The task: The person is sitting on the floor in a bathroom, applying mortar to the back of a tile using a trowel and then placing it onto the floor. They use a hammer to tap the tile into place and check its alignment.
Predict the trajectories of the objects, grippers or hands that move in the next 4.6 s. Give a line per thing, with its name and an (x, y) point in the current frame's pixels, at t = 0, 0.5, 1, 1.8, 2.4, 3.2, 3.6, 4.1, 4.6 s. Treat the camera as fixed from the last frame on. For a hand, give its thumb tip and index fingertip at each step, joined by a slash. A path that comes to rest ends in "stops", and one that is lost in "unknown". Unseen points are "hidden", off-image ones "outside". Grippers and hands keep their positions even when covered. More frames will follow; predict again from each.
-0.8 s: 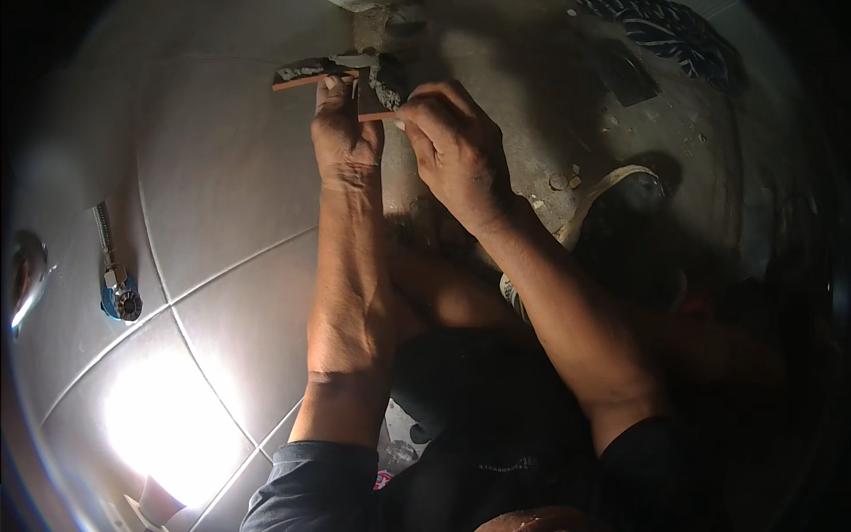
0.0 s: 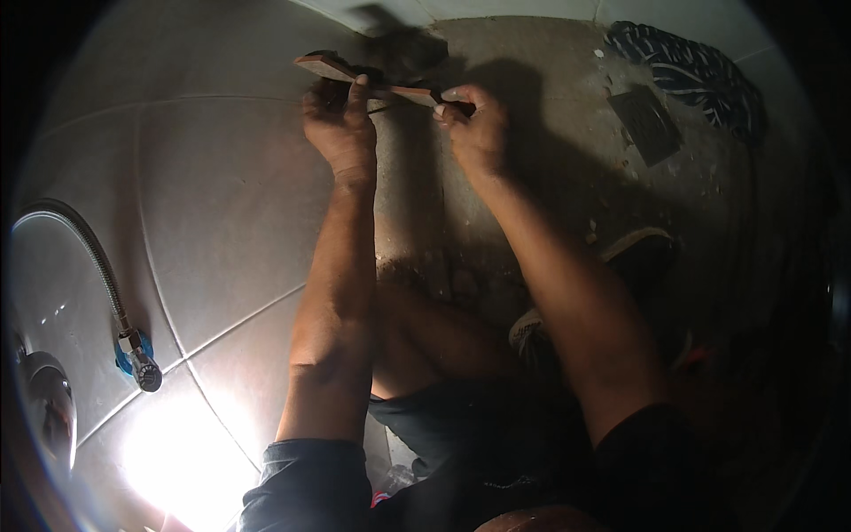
L-shaped cut tile: (378, 84) (391, 91) (399, 86) (398, 88) (406, 87) stops
left hand: (366, 77)/(338, 75) (372, 68)/(343, 74) (381, 60)/(355, 65) (371, 54)/(358, 39) (385, 50)/(369, 28) (390, 109)/(380, 79) (395, 60)/(370, 34) (384, 63)/(378, 58) (409, 127)/(388, 98)
right hand: (441, 107)/(443, 96) (441, 92)/(445, 81) (440, 82)/(447, 74) (437, 72)/(443, 70) (445, 63)/(441, 64) (437, 101)/(425, 62) (442, 97)/(428, 73) (441, 93)/(425, 73) (437, 70)/(428, 66)

